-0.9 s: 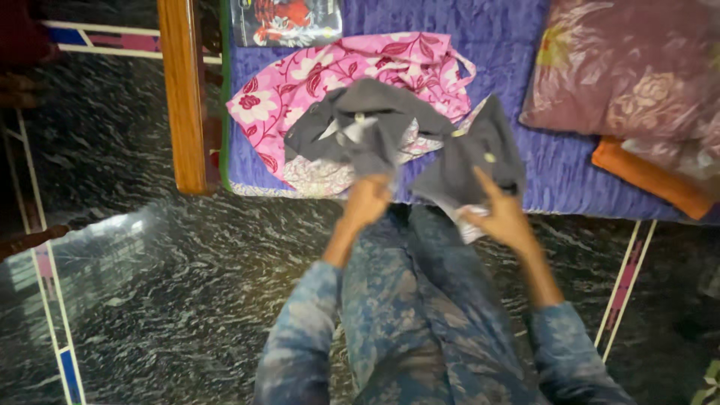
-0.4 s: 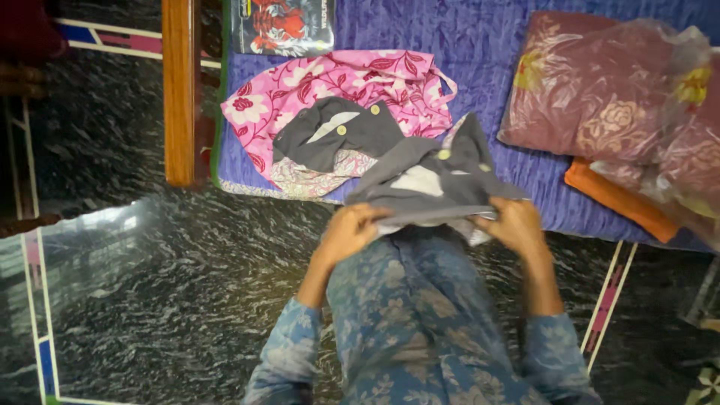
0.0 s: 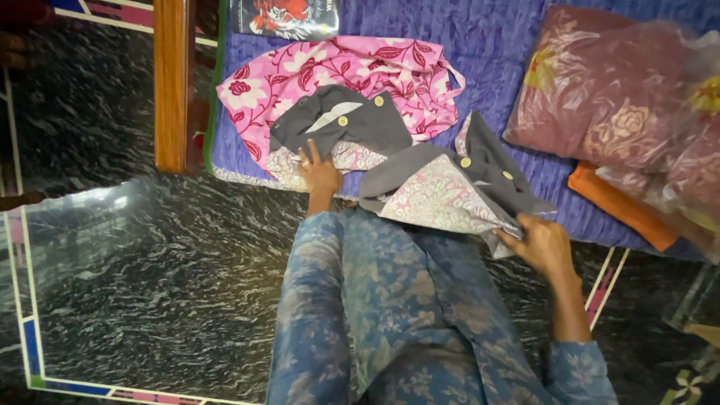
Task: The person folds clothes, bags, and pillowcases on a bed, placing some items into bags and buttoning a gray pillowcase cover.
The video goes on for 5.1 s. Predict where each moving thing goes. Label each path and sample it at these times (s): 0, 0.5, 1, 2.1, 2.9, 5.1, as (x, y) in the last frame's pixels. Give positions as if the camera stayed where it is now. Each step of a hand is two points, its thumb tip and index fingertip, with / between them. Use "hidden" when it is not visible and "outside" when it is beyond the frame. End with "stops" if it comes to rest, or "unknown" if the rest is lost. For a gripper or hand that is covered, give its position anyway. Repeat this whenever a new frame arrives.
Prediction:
gray buttoned pillowcase with floral panel: (456, 189) (463, 188) (483, 207) hidden hidden hidden
gray buttoned pillowcase with floral panel: (335, 135) (382, 175) (480, 162) hidden hidden outside
pink floral cloth bag: (335, 77) (335, 77) (335, 77) (335, 77) (332, 140) outside
left hand: (338, 168)/(329, 157) (426, 210)/(432, 199) (421, 199)/(424, 165) (365, 190)/(353, 171) (296, 182)/(262, 181) (344, 206)/(313, 179)
right hand: (497, 233)/(521, 229) (481, 197)/(477, 208) (546, 162)/(533, 162) unknown

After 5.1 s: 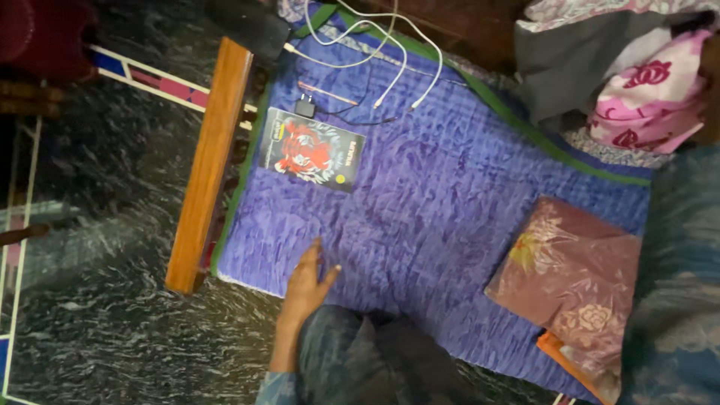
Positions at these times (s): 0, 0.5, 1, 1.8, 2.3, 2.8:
left hand: (336, 269)/(315, 239) (368, 275)/(352, 245) (374, 328)/(372, 291) outside outside/(385, 401) (313, 362)/(315, 322)
right hand: (677, 39)/(702, 7) (472, 253)/(472, 237) (427, 333)/(435, 318) outside/(413, 404) (391, 403)/(398, 382) (356, 316)/(362, 299)

